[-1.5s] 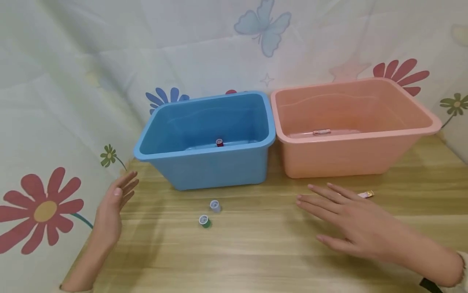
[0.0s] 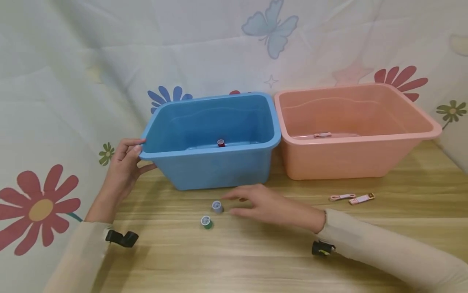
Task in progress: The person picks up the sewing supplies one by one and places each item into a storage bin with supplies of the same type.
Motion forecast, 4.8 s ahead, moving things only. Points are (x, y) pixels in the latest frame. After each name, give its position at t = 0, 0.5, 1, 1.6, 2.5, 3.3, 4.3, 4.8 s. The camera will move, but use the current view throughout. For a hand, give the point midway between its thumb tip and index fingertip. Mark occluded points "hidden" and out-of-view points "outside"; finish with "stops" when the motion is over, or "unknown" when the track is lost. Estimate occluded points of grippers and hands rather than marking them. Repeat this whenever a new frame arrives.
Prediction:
pale lavender thread spool: (217, 207) (217, 207) (217, 207) (217, 205) (219, 203) (230, 176) (244, 153) (251, 145)
left hand: (143, 145) (142, 145) (143, 144) (147, 134) stops
right hand: (221, 203) (215, 204) (213, 206) (211, 206) (212, 203) (220, 181) (232, 157) (241, 152)

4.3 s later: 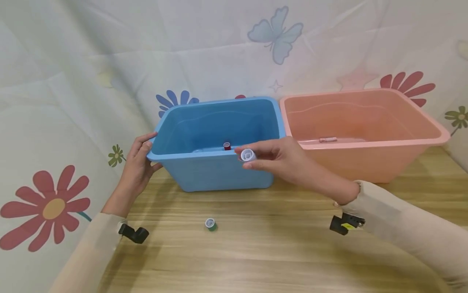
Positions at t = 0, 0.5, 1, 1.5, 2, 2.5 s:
pale lavender thread spool: (249, 156) (256, 148) (251, 134) (249, 129) (247, 113) (237, 100)
right hand: (237, 159) (245, 155) (243, 139) (241, 133) (238, 117) (229, 103)

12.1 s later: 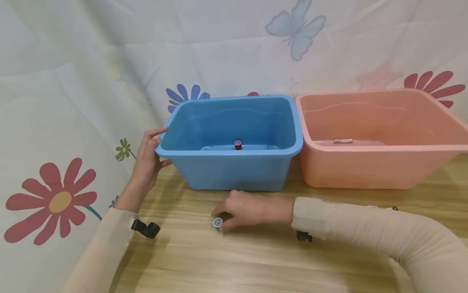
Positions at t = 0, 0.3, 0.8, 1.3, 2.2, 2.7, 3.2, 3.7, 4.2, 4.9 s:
green thread spool: (218, 224) (218, 224) (220, 218) (226, 204) (248, 185) (258, 180) (266, 176) (269, 170) (272, 165) (279, 159)
right hand: (212, 221) (211, 224) (213, 219) (218, 206) (238, 189) (249, 183) (256, 180) (258, 174) (263, 168) (270, 163)

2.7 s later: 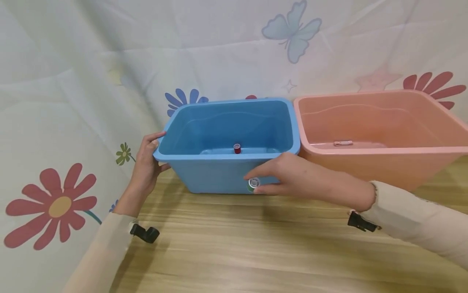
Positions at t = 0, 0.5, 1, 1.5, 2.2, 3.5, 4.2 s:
green thread spool: (253, 184) (260, 180) (263, 174) (266, 169) (273, 163) (277, 161) (278, 146)
right hand: (246, 187) (252, 183) (254, 177) (259, 172) (266, 167) (270, 163) (271, 151)

